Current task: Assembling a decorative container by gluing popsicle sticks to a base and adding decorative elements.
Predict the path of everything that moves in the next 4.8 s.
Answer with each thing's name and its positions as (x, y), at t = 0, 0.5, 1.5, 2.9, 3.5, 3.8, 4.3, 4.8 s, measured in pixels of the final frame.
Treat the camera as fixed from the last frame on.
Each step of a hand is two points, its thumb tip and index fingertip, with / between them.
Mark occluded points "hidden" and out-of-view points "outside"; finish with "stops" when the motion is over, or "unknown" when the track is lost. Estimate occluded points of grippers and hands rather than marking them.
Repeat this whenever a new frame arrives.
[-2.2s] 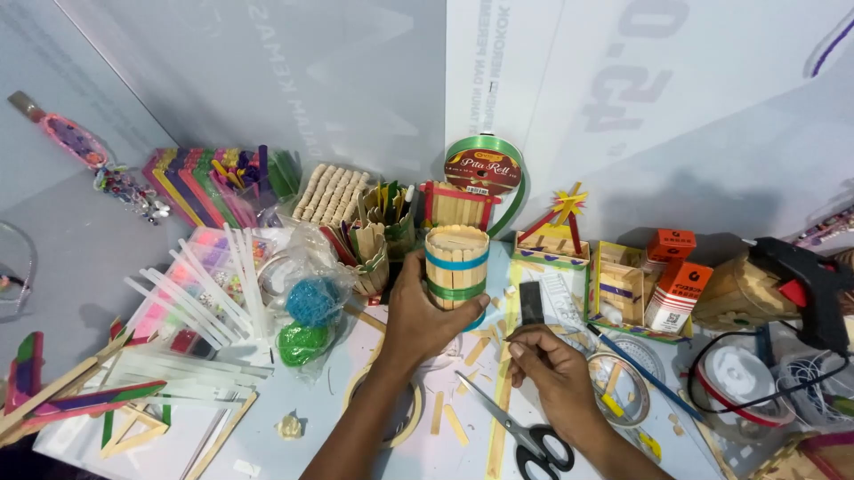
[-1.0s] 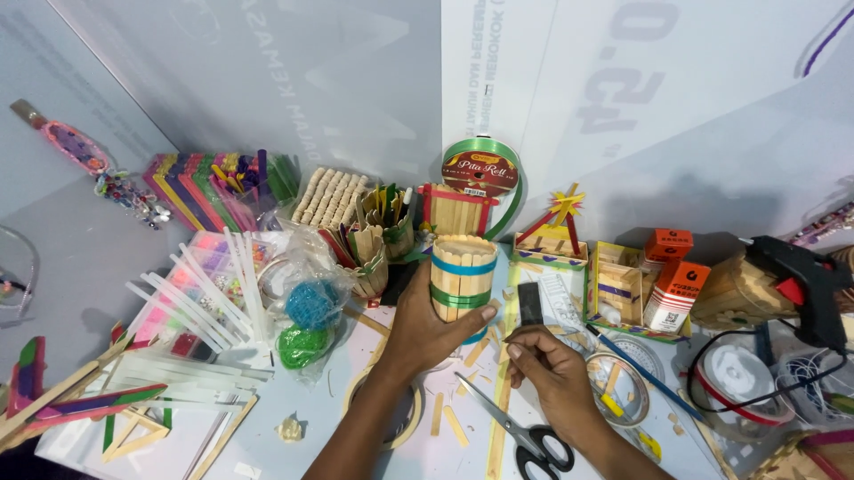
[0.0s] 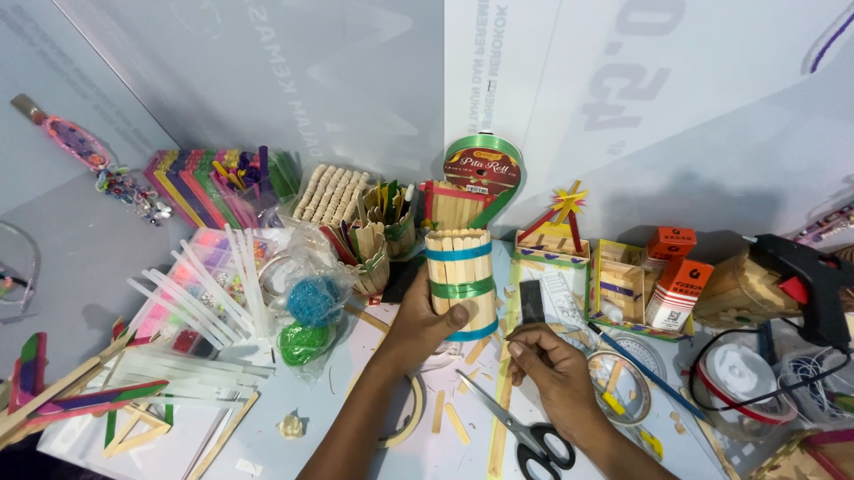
popsicle-stick container with blue and green bands: (460, 284) (462, 285) (464, 285) (446, 280) (472, 297) (474, 299) (477, 295) (474, 287)
small plain wooden stick piece: (507, 341) (507, 341) (507, 342) (492, 330) (503, 292) (504, 280) stops
left hand: (465, 306)/(462, 257) (458, 302)/(458, 257) (478, 317)/(464, 260) (445, 288)/(450, 248) (471, 310)/(476, 262) (475, 313)/(477, 275) (493, 315)/(479, 262) (507, 322)/(461, 250)
right hand: (514, 345)/(506, 347) (513, 346)/(507, 348) (512, 346)/(506, 348) (502, 337)/(499, 330) (516, 289)/(510, 288) (507, 277)/(500, 278) stops

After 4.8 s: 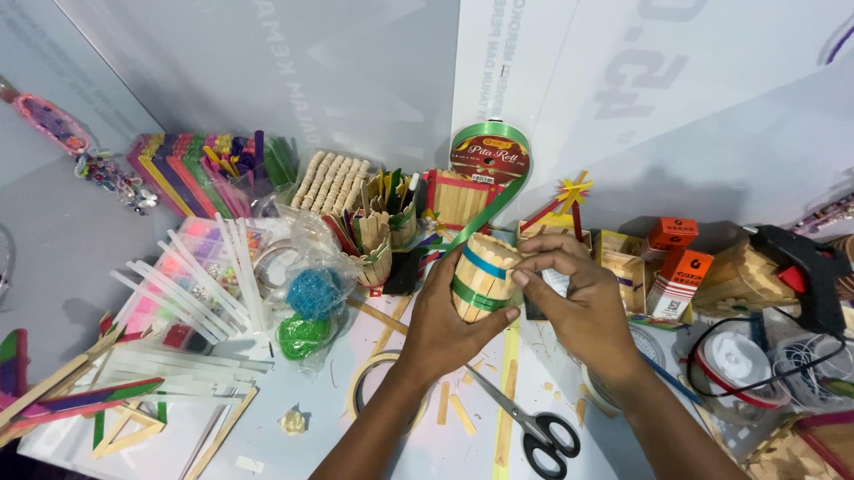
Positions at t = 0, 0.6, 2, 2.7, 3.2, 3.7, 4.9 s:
small plain wooden stick piece: (514, 272) (503, 271) stops
left hand: (520, 314)/(469, 241) (514, 292)/(466, 240) (501, 281)/(463, 244) (497, 283)/(464, 245) stops
right hand: (515, 272)/(513, 270) (509, 271)/(504, 267) (508, 266)/(505, 260) (505, 277)/(497, 259) (504, 277)/(494, 260) (504, 275)/(493, 258) (509, 271)/(499, 251)

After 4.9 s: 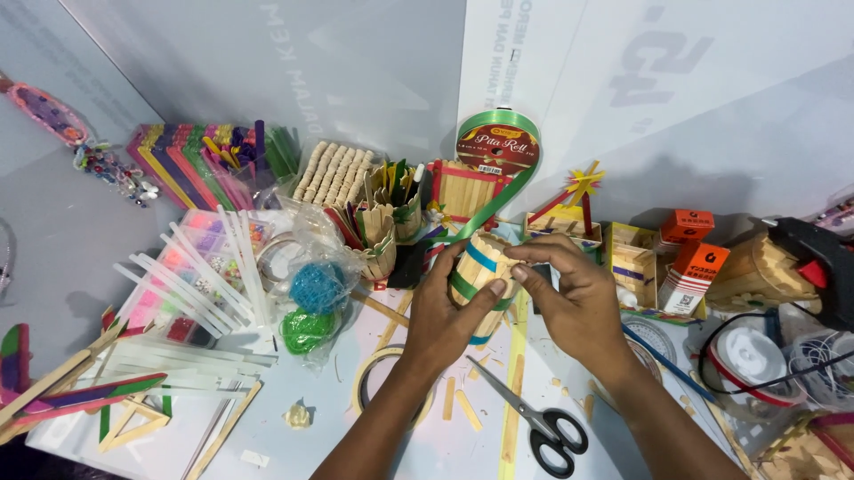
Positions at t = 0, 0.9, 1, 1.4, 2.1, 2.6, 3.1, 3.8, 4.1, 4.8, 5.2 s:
popsicle-stick container with blue and green bands: (482, 281) (481, 282) (481, 283) (483, 284) (494, 290) (495, 291) (494, 300) (493, 304) (495, 304) (490, 302) (488, 300)
left hand: (504, 286)/(477, 243) (504, 285)/(474, 242) (505, 287)/(475, 242) (504, 288)/(476, 242) (510, 298)/(491, 250) (507, 294)/(494, 255) (513, 305)/(501, 271) (509, 302)/(501, 275) (511, 302)/(503, 276) (505, 287)/(490, 273) (508, 287)/(486, 271)
right hand: (517, 267)/(507, 246) (511, 269)/(507, 245) (509, 270)/(507, 245) (510, 274)/(512, 244) (512, 285)/(517, 220) (513, 285)/(512, 227) (511, 291)/(506, 234) (517, 293)/(506, 241) (516, 293)/(505, 242) (530, 266)/(515, 252) (521, 261)/(512, 246)

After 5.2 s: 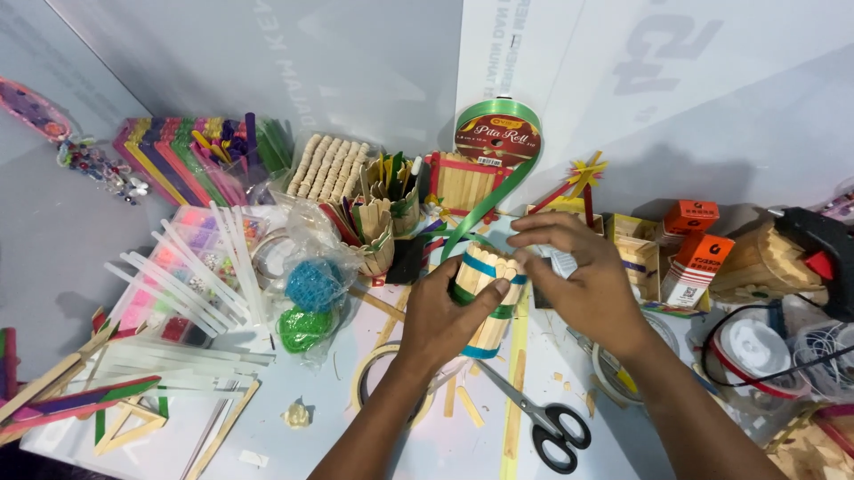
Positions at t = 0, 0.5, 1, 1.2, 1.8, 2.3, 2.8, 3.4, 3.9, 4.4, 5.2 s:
small plain wooden stick piece: hidden (518, 251) (516, 254) (517, 253) (500, 267) (500, 268) (516, 257) (505, 271) (504, 275) (507, 268) hidden
left hand: (507, 282)/(485, 265) (504, 281)/(464, 249) (503, 278)/(486, 261) (497, 269)/(489, 259) (502, 273)/(491, 266) (504, 276)/(491, 264) (504, 281)/(493, 260) (509, 287)/(490, 255) (510, 288)/(485, 254) (505, 286)/(491, 256) (504, 282)/(495, 265)
right hand: (521, 255)/(511, 240) (527, 248)/(516, 236) (520, 255)/(508, 240) (525, 252)/(513, 236) (512, 269)/(496, 255) (512, 272)/(491, 259) (530, 260)/(511, 241) (521, 271)/(500, 258) (519, 276)/(495, 264) (522, 273)/(498, 253) (522, 277)/(495, 272)

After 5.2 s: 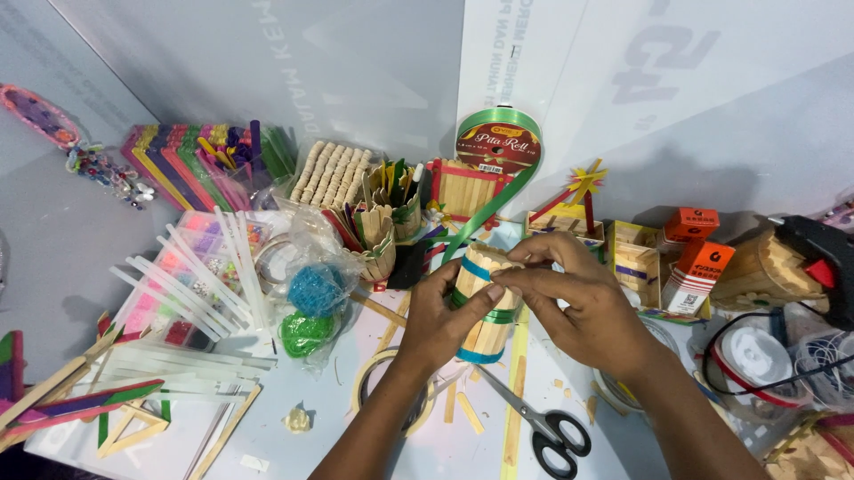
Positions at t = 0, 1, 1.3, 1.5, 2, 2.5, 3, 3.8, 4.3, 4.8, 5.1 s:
popsicle-stick container with blue and green bands: (486, 300) (479, 292) (443, 269) (448, 269) (452, 270) (479, 282) (525, 319) (499, 318) (496, 319) (489, 317) (489, 317)
small plain wooden stick piece: hidden (516, 282) (541, 272) (539, 292) (508, 313) (532, 297) hidden hidden hidden hidden hidden
left hand: (504, 288)/(495, 271) (498, 288)/(482, 262) (455, 257)/(444, 235) (457, 257)/(444, 231) (460, 261)/(445, 229) (500, 300)/(463, 232) (521, 357)/(502, 247) (375, 253)/(381, 245) (452, 309)/(419, 298) (451, 306)/(421, 286) (423, 299)/(412, 283)
right hand: (522, 283)/(495, 278) (531, 281)/(519, 279) (558, 273)/(551, 267) (551, 296)/(540, 291) (508, 323)/(505, 313) (544, 307)/(529, 273) (538, 344)/(521, 263) (505, 354)/(500, 276) (499, 368)/(492, 276) (363, 231)/(359, 217) (336, 219)/(336, 211)

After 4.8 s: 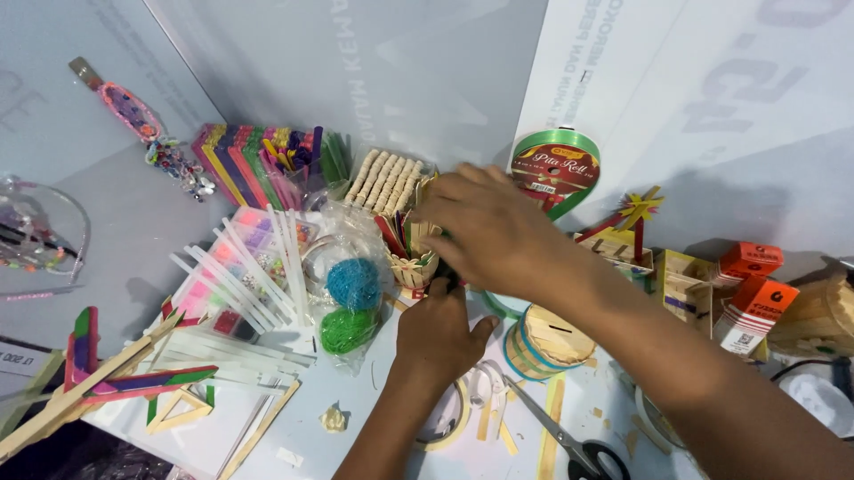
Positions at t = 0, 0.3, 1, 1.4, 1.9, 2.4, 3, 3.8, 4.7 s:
popsicle-stick container with blue and green bands: (547, 343) (547, 343) (547, 343) (547, 343) (547, 343) (547, 343) (547, 343) (551, 317) (548, 262)
red popsicle stick: (388, 235) (388, 239) (412, 206) (685, 287) (645, 311) (570, 287) (546, 329) (451, 276) (480, 295)
flat black rectangular piece: (446, 276) (447, 274) (469, 297) (482, 333) (489, 321) stops
left hand: (493, 320)/(462, 297) (467, 311)/(454, 293) (465, 320)/(445, 341) (474, 336)/(441, 360) (520, 311)/(527, 303) (541, 323)/(539, 330) (549, 354)/(544, 346) (454, 265)/(438, 236) (480, 277)/(477, 259)
right hand: (420, 239)/(419, 225) (386, 225)/(388, 217) (424, 176)/(418, 171) (788, 264)/(776, 218) (727, 267)/(721, 268) (603, 256)/(608, 253) (592, 311)/(581, 274) (548, 351)/(535, 268) (545, 285)/(569, 214)

